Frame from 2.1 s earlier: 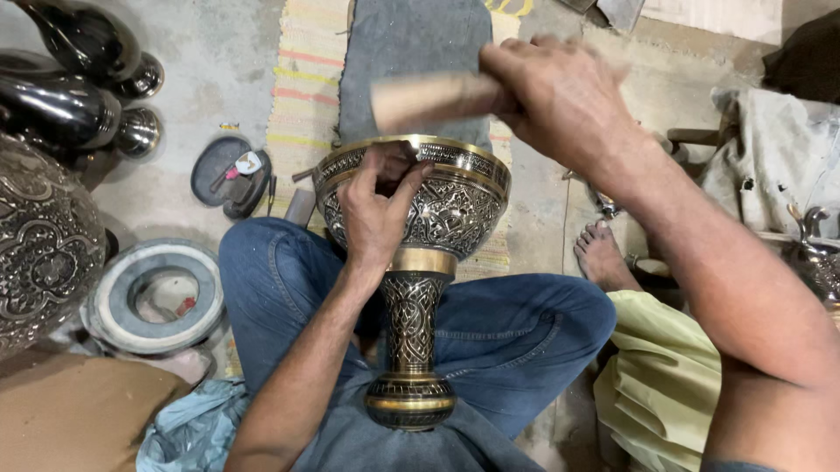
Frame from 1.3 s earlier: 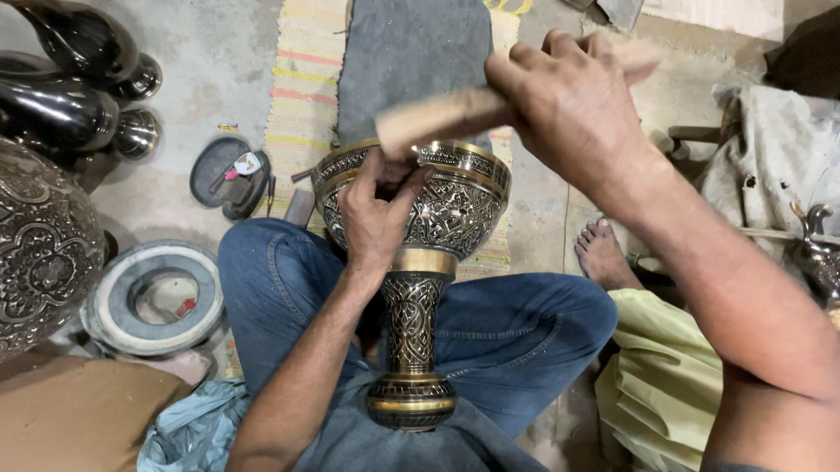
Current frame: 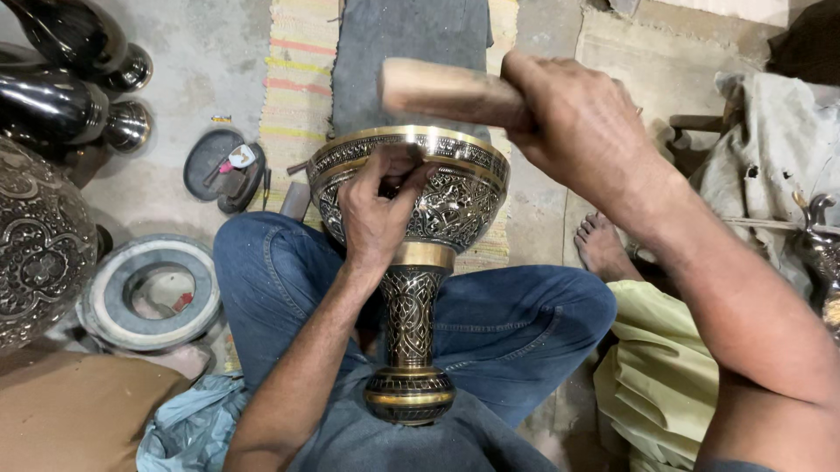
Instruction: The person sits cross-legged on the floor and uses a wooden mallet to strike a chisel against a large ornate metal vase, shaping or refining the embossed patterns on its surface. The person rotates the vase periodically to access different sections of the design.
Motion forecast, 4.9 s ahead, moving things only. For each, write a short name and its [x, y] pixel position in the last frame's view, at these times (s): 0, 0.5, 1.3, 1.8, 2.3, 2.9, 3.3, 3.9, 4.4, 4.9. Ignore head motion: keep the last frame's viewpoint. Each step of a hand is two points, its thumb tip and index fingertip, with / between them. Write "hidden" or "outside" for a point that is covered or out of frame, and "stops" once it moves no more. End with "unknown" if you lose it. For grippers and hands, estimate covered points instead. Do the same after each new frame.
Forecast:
wooden mallet stick: [492, 100] [525, 117] [506, 122] [522, 163] [540, 176] [520, 157] [516, 158] [520, 150] [538, 133] [535, 149]
small metal chisel: [412, 157] [412, 163] [413, 172] [286, 142] [325, 119] [428, 134] [444, 135] [444, 145] [441, 156] [456, 169]
left hand: [427, 170]/[414, 154] [430, 176]/[409, 154] [425, 179]/[417, 165] [294, 147]/[300, 153] [335, 118]/[323, 113] [435, 154]/[439, 126] [447, 162]/[455, 131] [454, 171]/[451, 142] [451, 177]/[449, 150] [464, 196]/[470, 164]
right hand: [512, 116]/[517, 96] [533, 106]/[528, 88] [527, 123]/[532, 114] [497, 175]/[502, 180] [516, 170]/[522, 170] [512, 192]/[528, 158] [510, 191]/[528, 155] [518, 178]/[531, 147] [553, 164]/[570, 143] [547, 171]/[558, 153]

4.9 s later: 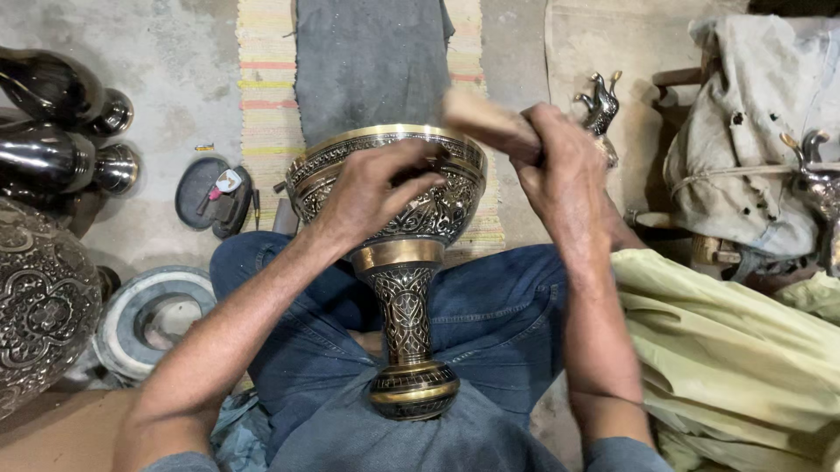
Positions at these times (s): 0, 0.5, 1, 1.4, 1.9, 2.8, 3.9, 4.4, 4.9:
wooden mallet stick: [503, 130] [532, 184] [551, 153] [478, 124] [516, 113] [490, 153] [509, 169] [488, 172] [511, 168]
small metal chisel: [427, 161] [446, 170] [407, 115] [410, 134] [417, 134] [415, 142] [415, 157] stops
left hand: [438, 186]/[440, 155] [445, 193]/[459, 167] [410, 137]/[412, 109] [410, 159]/[410, 119] [415, 158]/[419, 128] [414, 170]/[432, 140] [418, 180]/[435, 153] [415, 184]/[434, 159] [413, 181]/[431, 151]
right hand: [519, 151]/[525, 131] [518, 172]/[534, 169] [516, 170]/[544, 152] [491, 147]/[500, 118] [511, 142]/[522, 128] [498, 173]/[515, 158] [502, 187]/[515, 171] [499, 183]/[513, 167] [509, 180]/[520, 167]

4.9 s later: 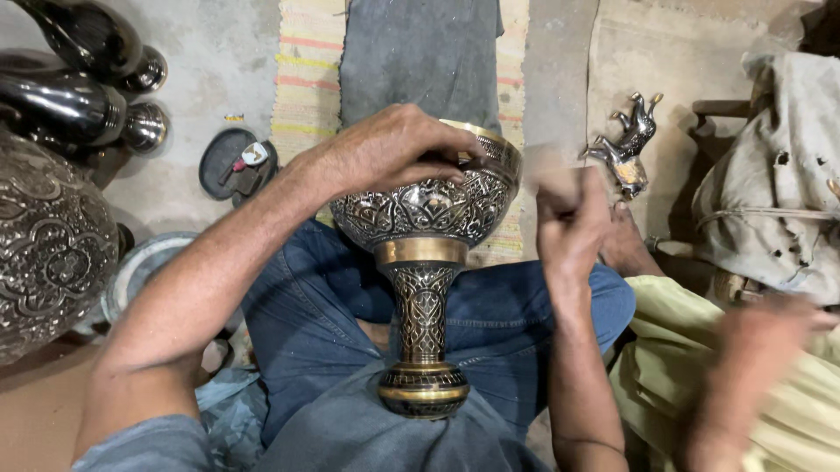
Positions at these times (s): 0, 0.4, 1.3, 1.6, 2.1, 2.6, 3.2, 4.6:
wooden mallet stick: [554, 180] [530, 181] [518, 164] [546, 149] [521, 149] [526, 162] [516, 212] [508, 188]
small metal chisel: [459, 157] [455, 160] [452, 153] [448, 153] [445, 149] [446, 159] [458, 190] [449, 178]
left hand: [459, 181]/[481, 153] [455, 183]/[474, 155] [448, 180]/[464, 150] [449, 178]/[462, 143] [445, 174]/[459, 141] [446, 182]/[463, 149] [443, 206]/[470, 185] [434, 196]/[464, 169]
right hand: [550, 191]/[565, 180] [541, 193]/[557, 179] [538, 184]/[558, 164] [546, 174]/[558, 157] [536, 169]/[561, 152] [535, 175]/[553, 164] [527, 191]/[547, 183] [527, 192]/[540, 173]

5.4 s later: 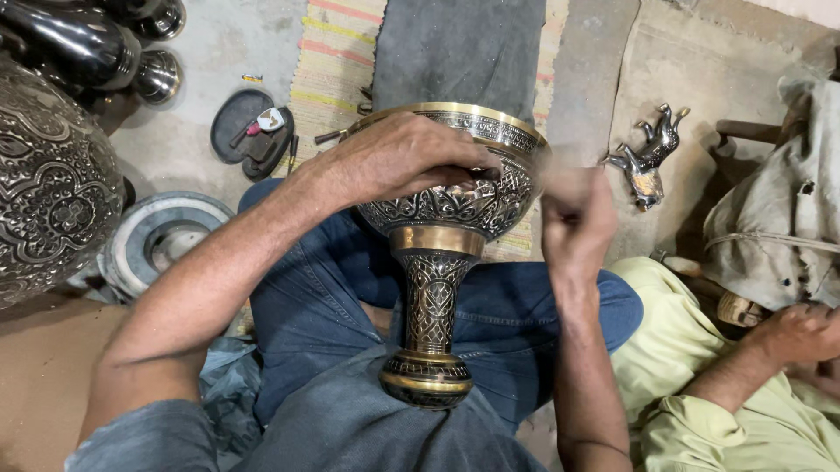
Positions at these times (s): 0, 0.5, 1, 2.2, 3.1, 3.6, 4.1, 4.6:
wooden mallet stick: [564, 181] [557, 188] [565, 161] [541, 144] [528, 139] [546, 138] [529, 133] [537, 123]
small metal chisel: [476, 173] [470, 167] [465, 156] [449, 154] [433, 157] [433, 168] [432, 160] [406, 186]
left hand: [465, 190]/[498, 166] [461, 185]/[489, 157] [460, 180]/[481, 153] [449, 177]/[465, 142] [435, 176]/[435, 141] [435, 178]/[443, 143] [444, 178]/[442, 147] [437, 179]/[424, 152]
right hand: [552, 189]/[577, 175] [556, 191]/[579, 167] [550, 189]/[576, 166] [550, 170]/[568, 143] [547, 152]/[539, 108] [559, 144]/[562, 123] [549, 158]/[560, 123] [550, 135]/[544, 101]

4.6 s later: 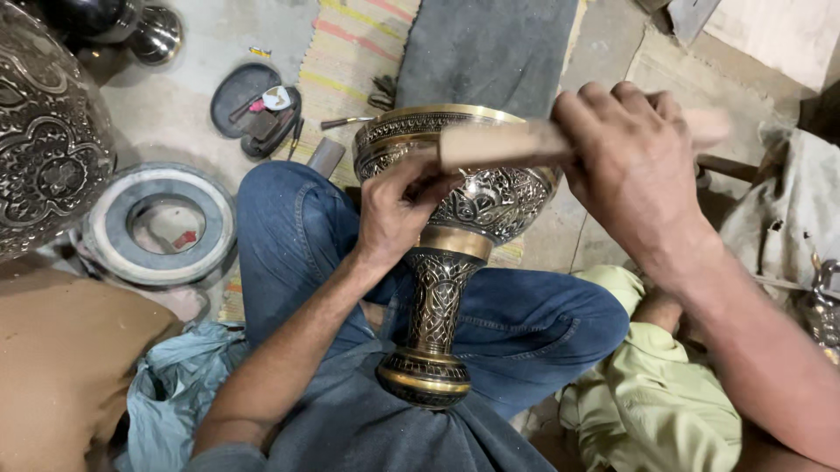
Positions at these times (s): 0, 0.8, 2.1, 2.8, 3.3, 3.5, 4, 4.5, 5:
wooden mallet stick: [564, 140] [569, 136] [566, 159] [591, 175] [562, 168] [562, 177] [581, 185] [567, 177] [592, 179]
small metal chisel: [420, 185] [412, 197] [418, 198] [423, 202] [425, 202] [428, 202] [418, 214] [420, 215] [417, 221]
left hand: [452, 181]/[444, 152] [451, 185]/[436, 166] [451, 194]/[448, 174] [440, 200]/[450, 165] [451, 201]/[456, 172] [450, 200]/[454, 176] [450, 207]/[454, 182] [447, 208]/[451, 189] [436, 209]/[445, 187]
right hand: [573, 154]/[576, 120] [552, 144]/[560, 117] [567, 166]/[574, 138] [580, 172]/[580, 150] [574, 177]/[583, 151] [574, 183]/[579, 156] [573, 183]/[576, 159] [577, 179]/[581, 155] [574, 174]/[580, 159]

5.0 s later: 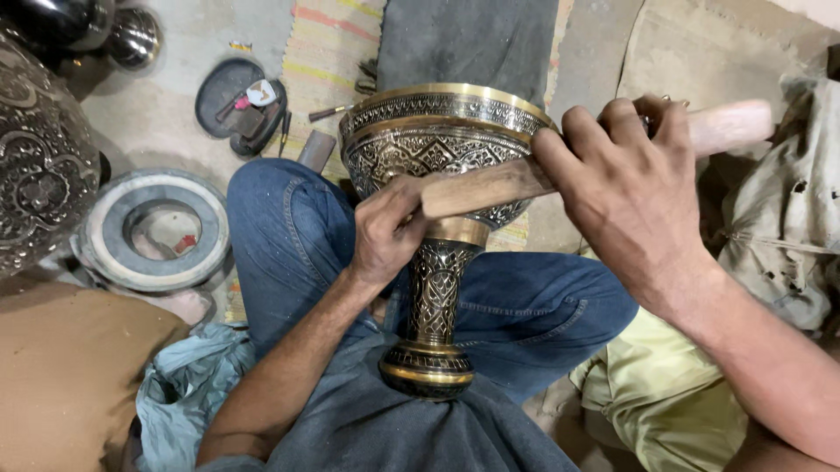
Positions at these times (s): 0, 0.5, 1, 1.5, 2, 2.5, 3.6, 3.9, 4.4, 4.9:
wooden mallet stick: [584, 163] [548, 177] [582, 169] [551, 178] [569, 182] [545, 191] [535, 208] [552, 232] [507, 237] [544, 250]
small metal chisel: [408, 216] [401, 226] [399, 235] [399, 236] hidden hidden [491, 194] [488, 206] [485, 213] [494, 222]
left hand: [427, 202]/[434, 179] [434, 205]/[428, 180] [429, 205]/[427, 188] [434, 214]/[427, 197] [431, 213]/[425, 201] [435, 220]/[429, 207] [472, 207]/[495, 189] [468, 210]/[491, 198] [467, 216]/[494, 207] [474, 224]/[503, 220]
right hand: [566, 158]/[570, 142] [552, 169]/[555, 150] [545, 166]/[548, 145] [548, 165]/[547, 147] [538, 170]/[532, 159] [531, 176]/[528, 168] [534, 217]/[561, 197] [540, 219]/[551, 217] [526, 227]/[537, 223] [524, 225]/[538, 228]

